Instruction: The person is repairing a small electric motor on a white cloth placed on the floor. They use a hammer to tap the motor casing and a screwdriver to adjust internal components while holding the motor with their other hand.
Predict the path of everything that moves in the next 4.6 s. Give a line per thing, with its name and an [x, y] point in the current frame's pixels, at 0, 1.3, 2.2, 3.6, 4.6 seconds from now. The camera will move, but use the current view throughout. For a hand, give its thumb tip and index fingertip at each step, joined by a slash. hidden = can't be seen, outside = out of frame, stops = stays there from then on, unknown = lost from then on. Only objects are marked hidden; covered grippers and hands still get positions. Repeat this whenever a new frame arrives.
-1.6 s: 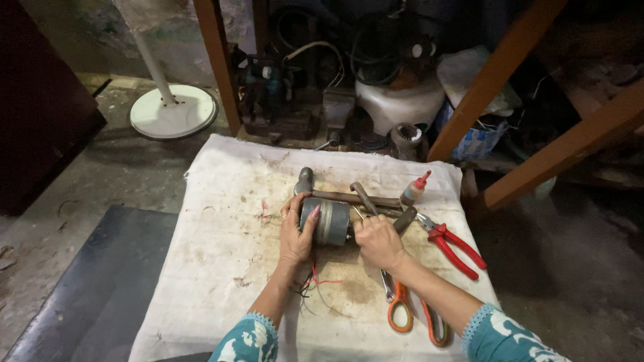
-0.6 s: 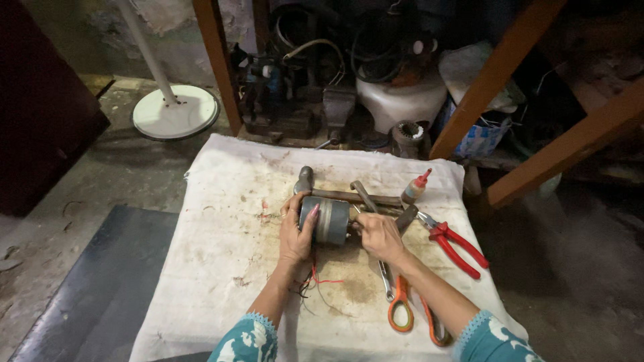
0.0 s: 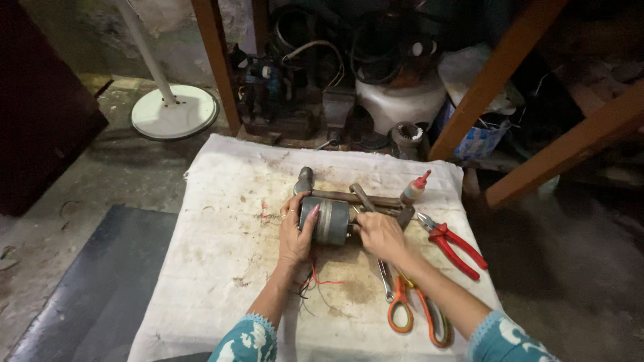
right hand: [357, 226]/[364, 225] [354, 221]/[357, 227] [370, 230]/[362, 230] [355, 225]/[360, 227] [353, 221]/[354, 229]

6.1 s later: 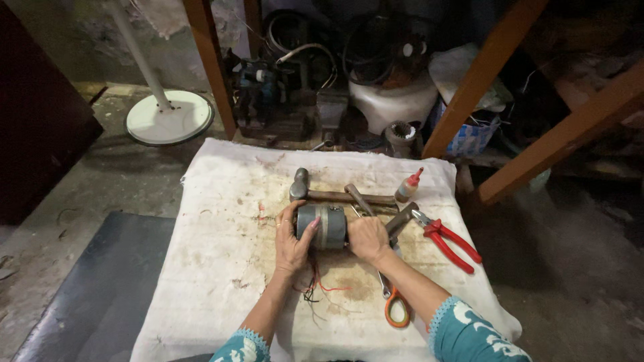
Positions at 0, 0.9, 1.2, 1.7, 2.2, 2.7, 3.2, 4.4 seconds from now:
right hand: [352, 234]/[355, 235] [332, 281]/[355, 246] [331, 288]/[354, 252] [337, 310]/[350, 275] [337, 309]/[346, 281] [338, 304]/[343, 276] [327, 295]/[345, 259] [350, 224]/[345, 219]

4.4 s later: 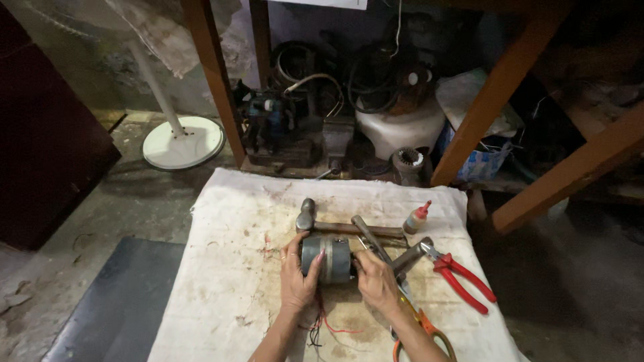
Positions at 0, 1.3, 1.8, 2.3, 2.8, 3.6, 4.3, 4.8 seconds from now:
right hand: [359, 263]/[354, 256] [361, 261]/[363, 264] [366, 276]/[358, 252] [364, 263]/[367, 264] [354, 256]/[359, 267] [378, 266]/[376, 265] [370, 274]/[368, 269] [387, 270]/[395, 261]

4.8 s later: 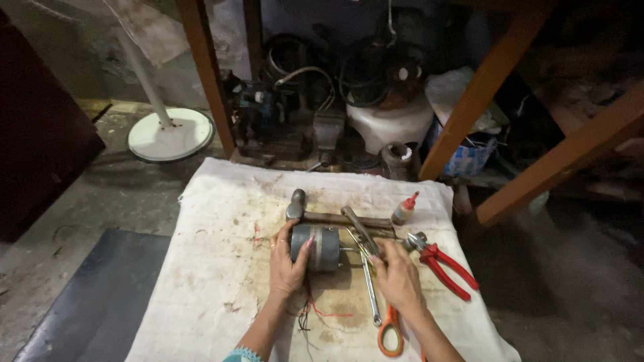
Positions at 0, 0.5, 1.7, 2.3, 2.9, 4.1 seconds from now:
flat metal bar with hooked tip: [363, 232] [366, 233] [358, 225] [321, 251] [321, 249] [380, 234]
right hand: [373, 255]/[381, 247] [384, 254]/[391, 246] [354, 242]/[362, 230] [323, 264]/[333, 251] [324, 266]/[328, 256] [352, 253]/[352, 243]

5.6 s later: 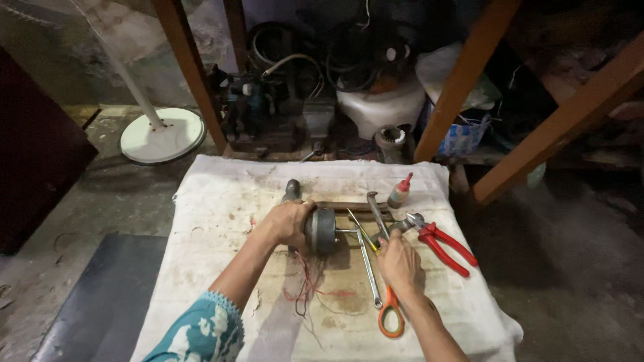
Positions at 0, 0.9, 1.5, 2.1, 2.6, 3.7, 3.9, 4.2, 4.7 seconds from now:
gray cylindrical electric motor with wires: [314, 231] [317, 229] [325, 238] [325, 237] [323, 234] [323, 236] [324, 234] [326, 239] [330, 242]
flat metal bar with hooked tip: [380, 220] [366, 223] [356, 239] [382, 238] [333, 248] [349, 246] [359, 247] [355, 197] [332, 209]
left hand: [305, 254]/[314, 209] [333, 256]/[312, 213] [338, 267]/[321, 218] [334, 266]/[318, 217] [336, 263]/[316, 217] [336, 265]/[318, 218] [335, 266]/[317, 219] [330, 267]/[320, 219] [332, 270]/[322, 221]
right hand: [384, 240]/[391, 240] [382, 245]/[384, 236] [369, 259]/[373, 250] [391, 262]/[395, 254] [348, 272]/[353, 255] [355, 276]/[363, 263] [365, 278]/[375, 264] [368, 223]/[371, 213] [346, 219]/[346, 207]

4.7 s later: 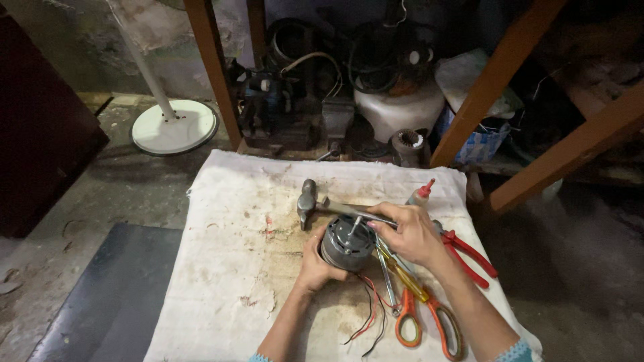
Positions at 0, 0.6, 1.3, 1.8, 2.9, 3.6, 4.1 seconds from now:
flat metal bar with hooked tip: [358, 213] [360, 209] [376, 216] hidden [405, 253] stops
right hand: [371, 224]/[370, 211] [377, 221]/[378, 215] [392, 240]/[391, 230] [352, 216]/[342, 211] [345, 212]/[342, 209] [348, 215]/[345, 212] [351, 210]/[353, 210]

